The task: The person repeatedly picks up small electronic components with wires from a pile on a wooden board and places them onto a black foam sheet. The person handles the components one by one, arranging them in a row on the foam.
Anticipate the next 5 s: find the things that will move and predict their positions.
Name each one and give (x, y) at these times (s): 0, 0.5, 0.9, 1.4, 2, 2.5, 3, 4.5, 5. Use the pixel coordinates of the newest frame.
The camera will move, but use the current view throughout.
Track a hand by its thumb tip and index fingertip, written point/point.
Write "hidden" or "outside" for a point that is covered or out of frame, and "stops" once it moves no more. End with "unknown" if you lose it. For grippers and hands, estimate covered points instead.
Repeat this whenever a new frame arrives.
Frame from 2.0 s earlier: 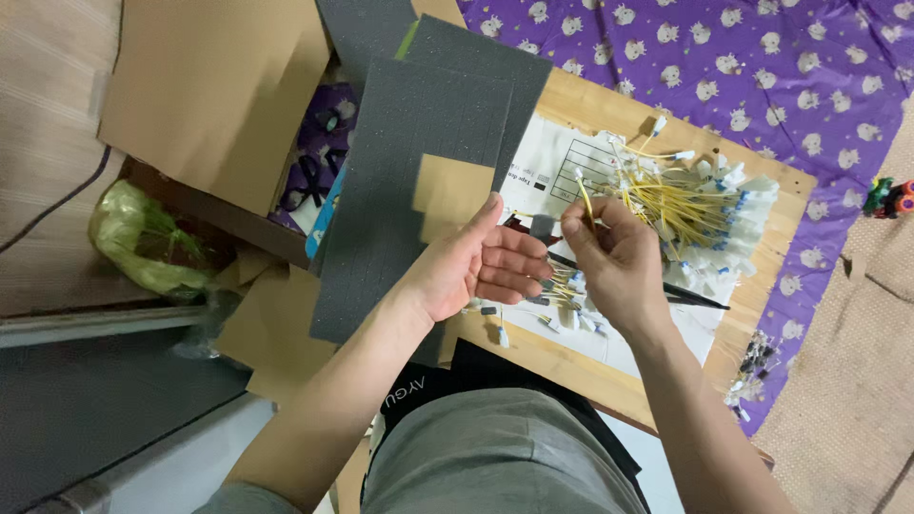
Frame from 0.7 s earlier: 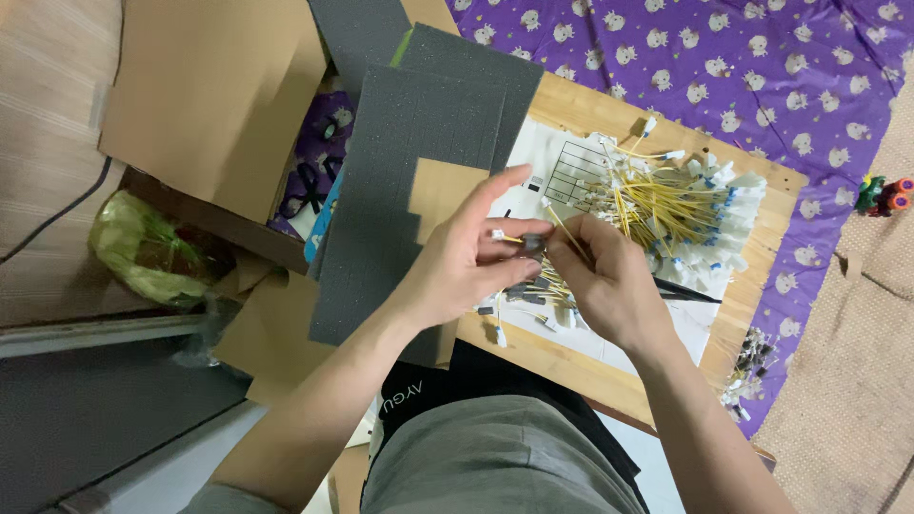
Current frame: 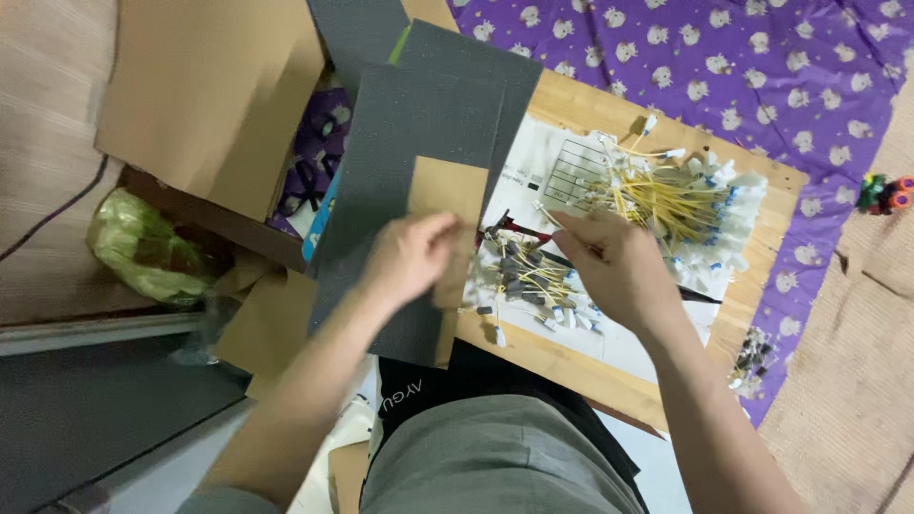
yellow wire with white connectors: (560, 226) (523, 227) (531, 229) (530, 233) (519, 238) (520, 247) (528, 253) hidden hidden
yellow wire with white connectors: hidden hidden hidden hidden hidden hidden hidden (566, 209) (548, 220)
small gray foam piece: hidden hidden (496, 238) (520, 239) (517, 227) (518, 247) (528, 251) hidden hidden
left hand: (446, 244)/(457, 228) (408, 255)/(400, 225) (490, 249)/(480, 247) (516, 248)/(504, 254) (466, 204)/(523, 234) (516, 263)/(527, 231) (519, 258)/(531, 209) (402, 185)/(423, 160) (402, 189)/(413, 161)
right hand: (562, 239)/(560, 218) (526, 238)/(520, 216) (541, 243)/(532, 214) (542, 240)/(531, 219) (542, 249)/(541, 236) (545, 255)/(548, 244) (553, 259)/(552, 253) (542, 221)/(545, 219) (530, 230)/(534, 221)

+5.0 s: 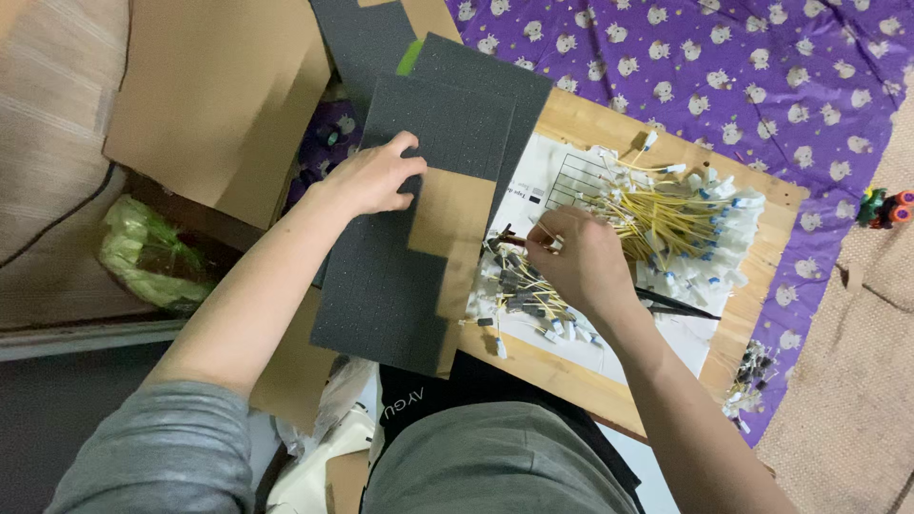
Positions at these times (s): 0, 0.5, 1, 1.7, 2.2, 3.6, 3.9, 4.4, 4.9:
plain dark foam sheet: (486, 79) (486, 79) (487, 83) (462, 63) stops
yellow wire with white connectors: (526, 243) (527, 245) (526, 246) (526, 246) (530, 246) (526, 264) (518, 259) (515, 275) hidden
yellow wire with white connectors: (550, 236) (558, 237) (558, 239) (563, 239) (568, 237) (570, 257) (580, 262) (576, 263) (595, 238)
small gray foam piece: hidden (414, 183) (414, 182) (402, 173) (462, 210) (524, 271) (522, 257) (523, 275) hidden
left hand: (406, 202)/(417, 174) (403, 199)/(403, 171) (405, 191)/(399, 181) (409, 175)/(401, 162) (443, 225)/(431, 206) (500, 241)/(527, 252) (515, 264)/(515, 231) (522, 288)/(522, 246) (447, 219)/(451, 213)
right hand: (532, 245)/(535, 237) (531, 258)/(542, 252) (529, 257)/(542, 251) (532, 259)/(543, 255) (538, 258)/(544, 251) (548, 271)/(554, 266) (545, 270)/(549, 268) (544, 272)/(541, 283) (599, 250)/(592, 236)

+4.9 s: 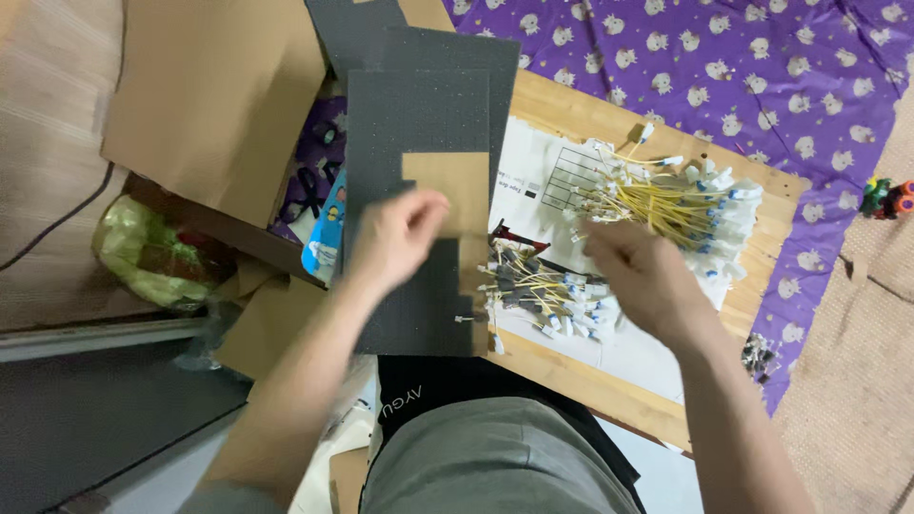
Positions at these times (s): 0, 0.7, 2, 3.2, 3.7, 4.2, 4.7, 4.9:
yellow wire with white connectors: (588, 233) (522, 240) (523, 241) (514, 260) (529, 272) hidden hidden hidden
small gray foam piece: hidden (405, 198) (520, 251) (514, 257) hidden hidden hidden hidden
left hand: (441, 216)/(445, 209) (415, 212)/(395, 191) (512, 247)/(500, 253) (491, 239)/(509, 222) (524, 277)/(528, 260) (506, 263)/(509, 253) (424, 243)/(431, 202) (415, 242)/(415, 208)
right hand: (593, 245)/(586, 231) (529, 250)/(524, 235) (535, 250)/(532, 235) (537, 269)/(537, 258) (548, 277)/(553, 297) (618, 215)/(634, 208) (616, 203)/(617, 199) (593, 216)/(589, 209)

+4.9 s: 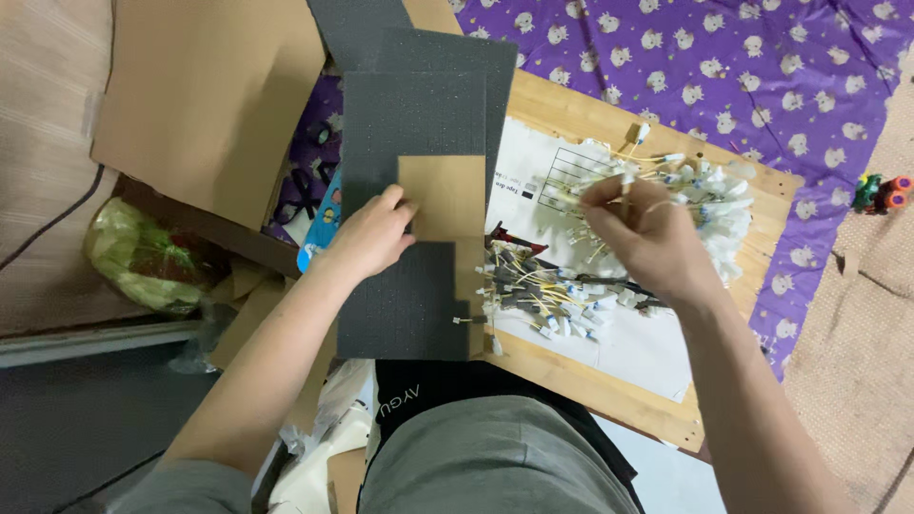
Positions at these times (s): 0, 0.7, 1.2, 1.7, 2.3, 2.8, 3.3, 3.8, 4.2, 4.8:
yellow wire with white connectors: hidden (515, 220) (510, 234) (521, 241) (523, 244) (522, 246) (517, 255) (516, 260) (515, 266) hidden
yellow wire with white connectors: hidden hidden hidden hidden hidden (580, 231) (584, 247) (578, 259) (566, 246) (550, 227)
yellow wire with white connectors: hidden hidden hidden hidden hidden (593, 245) (599, 262) (594, 270) (599, 257) (608, 239)
small gray foam piece: hidden (404, 235) (414, 241) (496, 258) (522, 251) (518, 246) (518, 255) (519, 262) hidden hidden
left hand: (412, 244)/(412, 209) (415, 253)/(395, 233) (429, 249)/(406, 233) (486, 263)/(479, 253) (510, 253)/(507, 255) (490, 252)/(518, 277) (512, 268)/(506, 221) (504, 263)/(502, 213) (509, 269)/(503, 261) (523, 250)/(533, 232)
right hand: (592, 217)/(588, 210) (515, 241)/(511, 237) (508, 235)/(515, 220) (526, 256)/(535, 244) (530, 256)/(537, 243) (543, 244)/(547, 241) (542, 260)/(546, 255) (540, 268)/(547, 264) (634, 216)/(607, 207) (572, 240)/(548, 244)

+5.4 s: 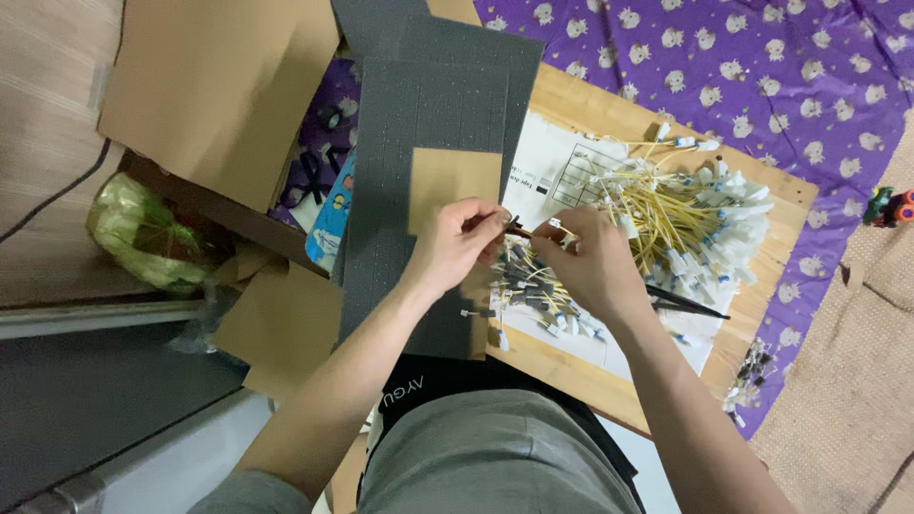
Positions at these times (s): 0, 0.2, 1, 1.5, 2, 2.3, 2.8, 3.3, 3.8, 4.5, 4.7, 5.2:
yellow wire with white connectors: (531, 234) (532, 235) (534, 237) (535, 237) (536, 238) (536, 243) (529, 241) (527, 246) (528, 259) hidden hidden hidden
yellow wire with white connectors: (567, 236) (569, 240) (580, 238) (580, 239) (580, 238) (582, 242) (617, 256) (613, 260) (613, 250) (547, 237) (530, 234) (534, 235)
small gray foam piece: hidden hidden (493, 249) (536, 251) (536, 246) (539, 251) (533, 240) (531, 249) (535, 259) hidden hidden hidden
left hand: (502, 220)/(504, 220) (451, 232)/(453, 212) (486, 261)/(474, 258) (519, 252)/(518, 254) (522, 250)/(519, 252) (528, 242)/(526, 248) (478, 199)/(533, 243) (520, 258)/(522, 214) (526, 276)/(525, 210) (535, 268)/(536, 245) (507, 214)/(509, 213) (430, 272)/(438, 240)
right hand: (538, 239)/(545, 228) (541, 245)/(548, 232) (546, 251)/(548, 240) (549, 250)/(552, 238) (550, 248)/(550, 236) (551, 249)/(556, 236) (559, 253)/(565, 250) (553, 260)/(558, 253) (552, 263)/(554, 267) (556, 261)/(549, 235) (539, 254)/(541, 230) (544, 245)/(550, 236)

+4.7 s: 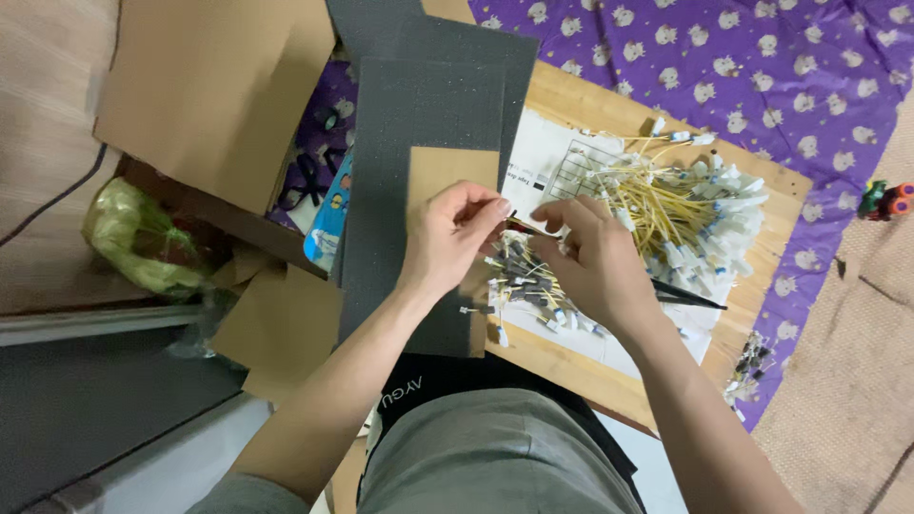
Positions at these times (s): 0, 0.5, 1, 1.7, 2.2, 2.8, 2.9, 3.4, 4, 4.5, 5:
yellow wire with white connectors: (531, 227) (535, 228) (536, 229) (537, 229) (536, 230) (538, 231) (537, 231) (542, 234) (531, 249) (524, 242) (523, 251)
small gray foam piece: hidden hidden (445, 247) (492, 240) (531, 234) (538, 235) (536, 234) (542, 238) (528, 249) (529, 238) hidden
left hand: (508, 207)/(510, 206) (431, 267)/(439, 236) (443, 263)/(429, 251) (443, 255)/(427, 247) (521, 244)/(504, 248) (527, 244)/(512, 257) (527, 240)/(513, 255) (529, 240)/(532, 252) (508, 221)/(538, 235) (494, 216)/(515, 200) (529, 256)/(528, 242)
right hand: (540, 247)/(542, 222) (545, 238)/(551, 230) (549, 242)/(555, 233) (553, 243)/(555, 233) (555, 241)/(554, 228) (555, 242)/(554, 228) (554, 243)/(554, 229) (559, 242)/(560, 230) (553, 256)/(555, 243) (554, 258)/(555, 247) (584, 224)/(563, 213)

